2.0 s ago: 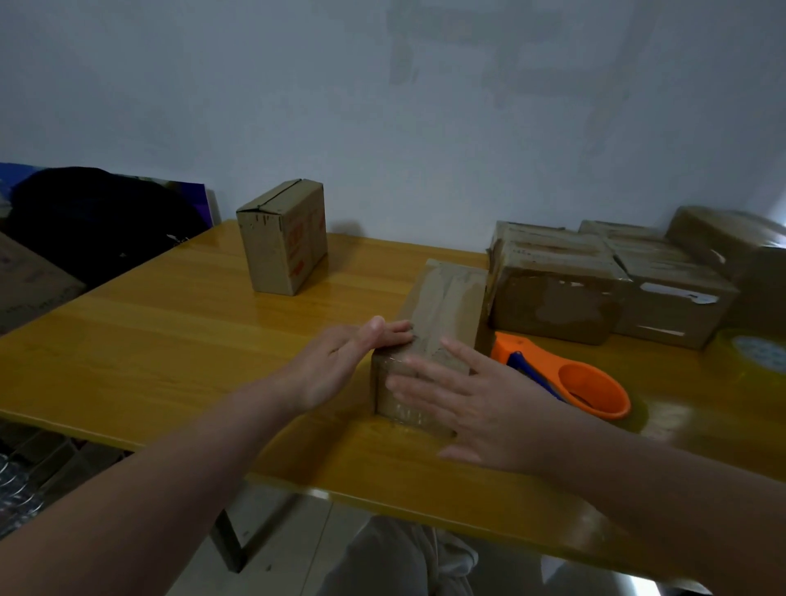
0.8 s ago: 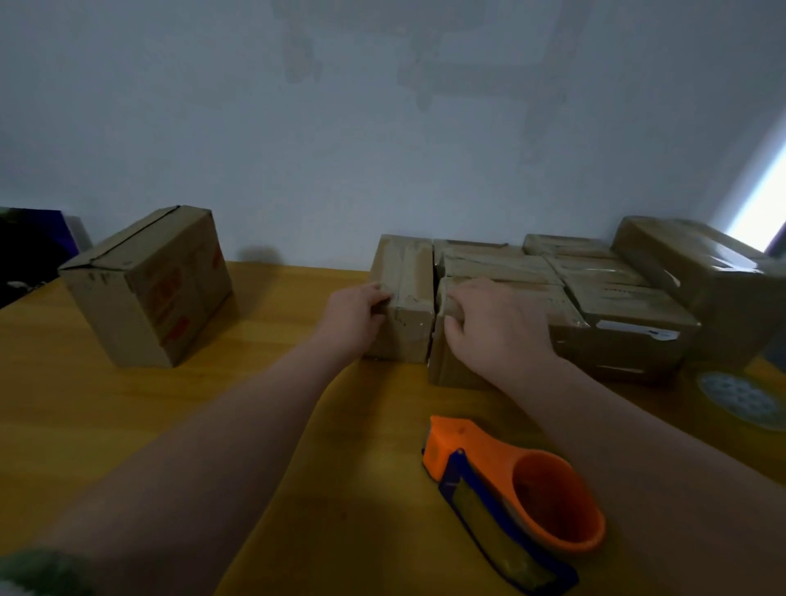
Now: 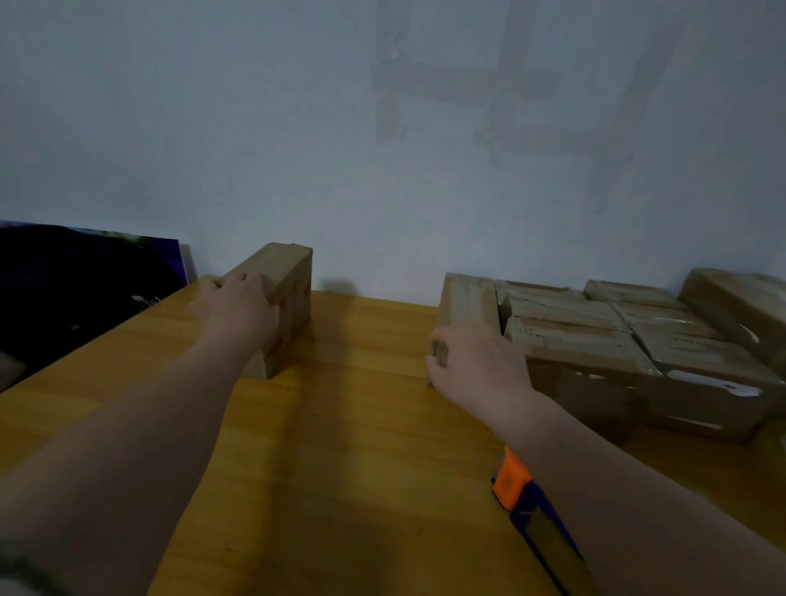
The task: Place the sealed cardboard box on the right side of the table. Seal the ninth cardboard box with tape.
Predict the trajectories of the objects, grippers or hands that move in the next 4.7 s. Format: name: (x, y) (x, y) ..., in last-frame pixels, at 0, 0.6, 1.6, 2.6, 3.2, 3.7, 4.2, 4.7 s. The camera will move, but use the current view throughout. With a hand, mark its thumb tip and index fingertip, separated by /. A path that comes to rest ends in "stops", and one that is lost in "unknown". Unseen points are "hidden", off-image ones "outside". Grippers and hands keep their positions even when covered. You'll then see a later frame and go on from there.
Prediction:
cardboard box with red print: (271, 307) (358, 402) (472, 502) (480, 495) (480, 495) (480, 495) (479, 499) (488, 506)
orange and blue tape dispenser: (540, 522) (572, 541) (604, 363) (536, 351) (552, 372) (518, 371) (517, 367) (519, 363)
left hand: (273, 301)/(257, 288) (350, 395)/(343, 336) (411, 466)/(436, 417) (414, 303)/(426, 344) (357, 354)/(359, 365) (365, 386)/(362, 409) (380, 395)/(403, 371) (445, 410)/(450, 385)
right hand: (426, 341)/(431, 338) (530, 468)/(544, 467) (618, 372)/(650, 266) (544, 357)/(525, 282) (560, 375)/(499, 304) (501, 356)/(444, 313) (493, 352)/(448, 311) (499, 354)/(470, 301)

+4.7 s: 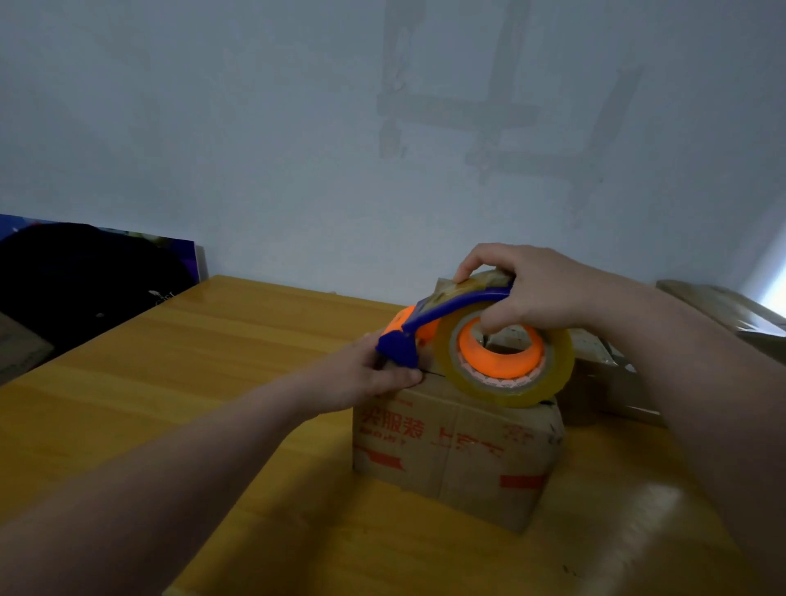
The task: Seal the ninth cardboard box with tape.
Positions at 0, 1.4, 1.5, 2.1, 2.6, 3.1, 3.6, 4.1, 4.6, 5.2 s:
cardboard box with red print: (454, 440) (410, 431) (411, 433) (411, 429) (407, 426) (401, 420) (379, 409) (378, 410) (375, 410) (369, 409)
orange and blue tape dispenser: (486, 338) (493, 344) (502, 347) (558, 406) (542, 417) (571, 465) (577, 494) (544, 452) (538, 436) (584, 464)
left hand: (426, 374)/(432, 356) (429, 406)/(434, 356) (430, 411)/(430, 353) (475, 434)/(463, 345) (463, 424)/(461, 349) (486, 443)/(479, 352) (437, 423)/(451, 346) (438, 394)/(455, 352) (439, 394)/(454, 352) (424, 390)/(446, 348)
right hand: (469, 328)/(448, 286) (474, 325)/(459, 286) (484, 327)/(468, 289) (564, 404)/(544, 344) (548, 419)/(538, 348) (574, 472)/(575, 405) (574, 504)/(579, 432) (524, 424)/(510, 378) (527, 410)/(507, 387) (554, 434)/(553, 420)

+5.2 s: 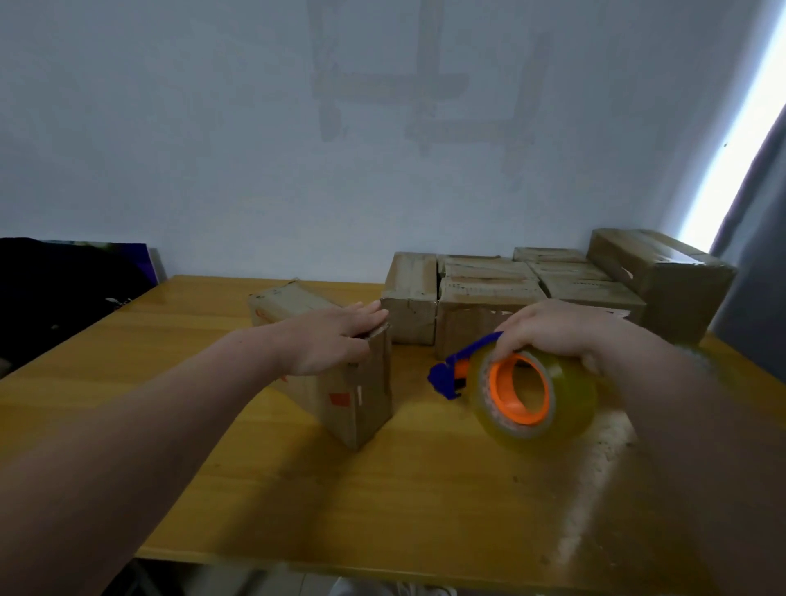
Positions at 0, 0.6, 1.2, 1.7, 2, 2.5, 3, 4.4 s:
cardboard box with red print: (328, 369) (333, 372) (335, 361) (328, 356) stops
orange and blue tape dispenser: (516, 385) (479, 390) (472, 347) (427, 340) (437, 336) (442, 341) (443, 344) (417, 377)
left hand: (374, 343)/(393, 305) (375, 356)/(381, 307) (360, 302)/(353, 260) (336, 313)/(335, 320) (283, 315)/(285, 321) (279, 312)/(278, 327) (274, 316)/(267, 335) (329, 373)/(334, 304)
right hand: (487, 362)/(490, 354) (480, 397)/(483, 341) (466, 366)/(479, 307) (433, 362)/(430, 290) (445, 349)/(420, 274) (443, 350)/(421, 279) (451, 350)/(420, 284) (423, 390)/(409, 320)

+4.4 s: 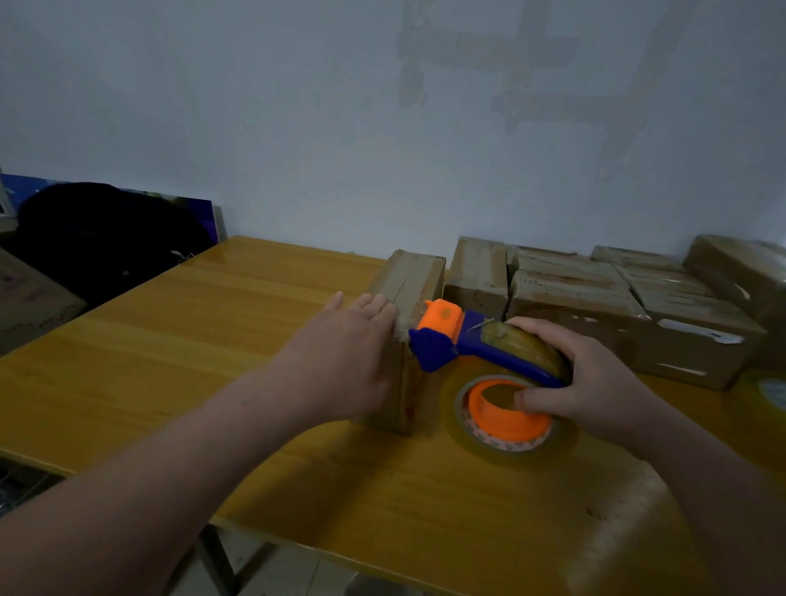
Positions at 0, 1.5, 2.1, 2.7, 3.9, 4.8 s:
cardboard box with red print: (395, 342) (408, 345) (409, 346) (388, 344) (395, 411) (391, 400)
orange and blue tape dispenser: (496, 383) (554, 406) (569, 434) (552, 420) (567, 426) (567, 426)
left hand: (399, 364)/(411, 289) (405, 331)/(435, 292) (411, 333)/(437, 293) (393, 256)/(406, 254) (451, 350)/(486, 289) (431, 350)/(471, 306)
right hand: (503, 400)/(497, 319) (542, 384)/(513, 365) (512, 403)/(514, 396) (538, 424)/(531, 373) (505, 328)/(504, 307) (468, 316)/(459, 309)

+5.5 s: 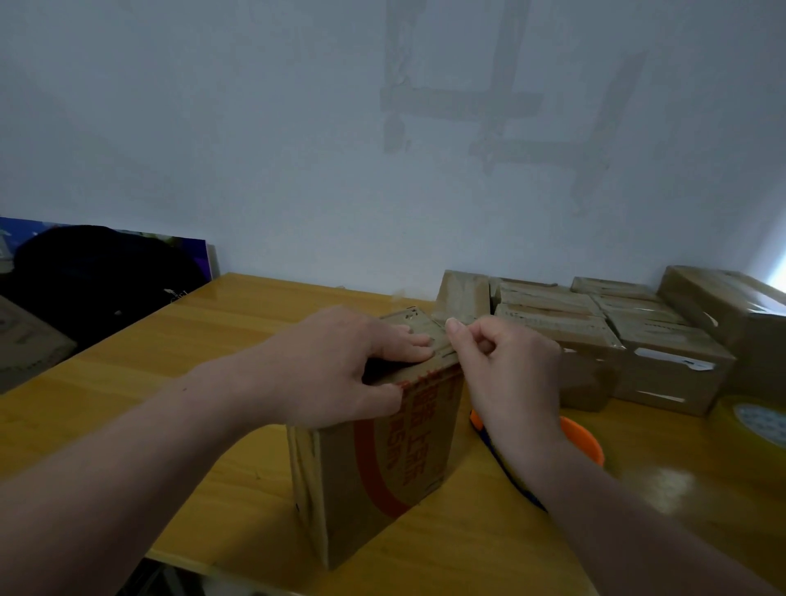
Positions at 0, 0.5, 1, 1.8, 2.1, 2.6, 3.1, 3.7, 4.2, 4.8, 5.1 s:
cardboard box with red print: (376, 437) (371, 428) (370, 430) (403, 409) (400, 414) (397, 415) (398, 409) (396, 408) (402, 410) (405, 411) (388, 406)
orange and blue tape dispenser: (540, 455) (540, 455) (540, 455) (540, 455) (540, 455) (540, 455) (540, 455) (540, 455) (540, 455) (529, 447) (541, 433)
left hand: (415, 387)/(449, 343) (407, 333)/(383, 271) (406, 331)/(430, 304) (387, 414)/(397, 383) (385, 409)/(381, 399) (366, 360)/(386, 384) (344, 348)/(391, 366) (340, 344)/(391, 365) (367, 350)/(395, 366) (440, 385)/(417, 344) (351, 388)/(369, 340)
right hand: (450, 317)/(457, 352) (411, 316)/(413, 293) (411, 317)/(417, 279) (387, 470)/(358, 416) (415, 445)/(415, 368) (408, 468)/(392, 368) (426, 498)/(389, 423) (386, 462)/(351, 397) (442, 487)/(410, 422) (504, 445)/(514, 410) (527, 413)/(531, 385)

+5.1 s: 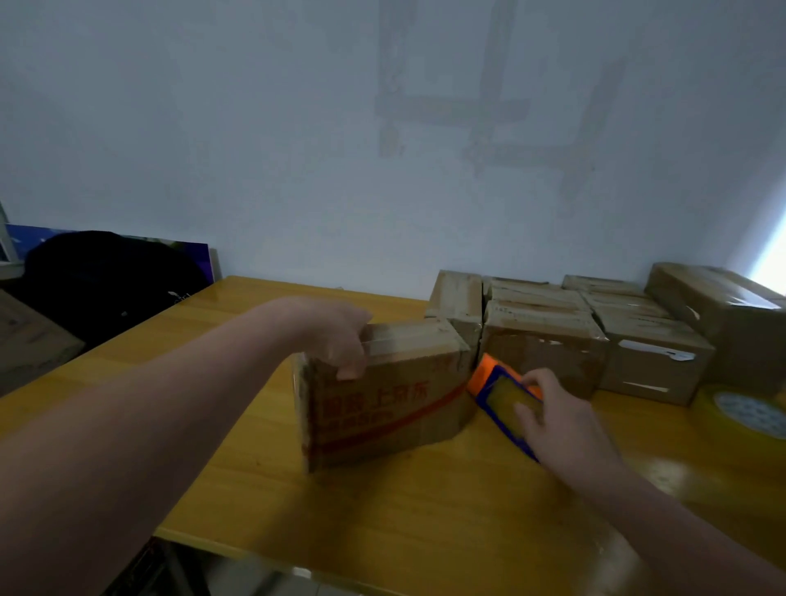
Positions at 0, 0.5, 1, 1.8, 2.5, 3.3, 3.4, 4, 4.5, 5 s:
cardboard box with red print: (381, 393) (412, 418) (391, 411) (364, 380) (364, 380) (364, 380) (364, 380) (364, 380) (370, 366) (362, 367)
orange and blue tape dispenser: (516, 408) (532, 427) (538, 420) (497, 362) (510, 386) (479, 427) (475, 428) (455, 442) (459, 443) (422, 446)
left hand: (346, 376)/(364, 333) (384, 340)/(445, 322) (422, 415)/(469, 378) (409, 316)/(413, 332) (310, 341)/(306, 357) (325, 371)/(326, 393) (320, 375)/(323, 392) (296, 370)/(330, 360) (404, 397)/(387, 338) (362, 364)/(381, 344)
right hand: (512, 399)/(516, 373) (498, 409)/(522, 372) (538, 438)/(531, 368) (507, 398)/(510, 306) (521, 397)/(486, 318) (491, 450)/(468, 368) (480, 457)/(464, 372) (464, 471)/(461, 383) (465, 473)/(465, 384) (421, 474)/(440, 386)

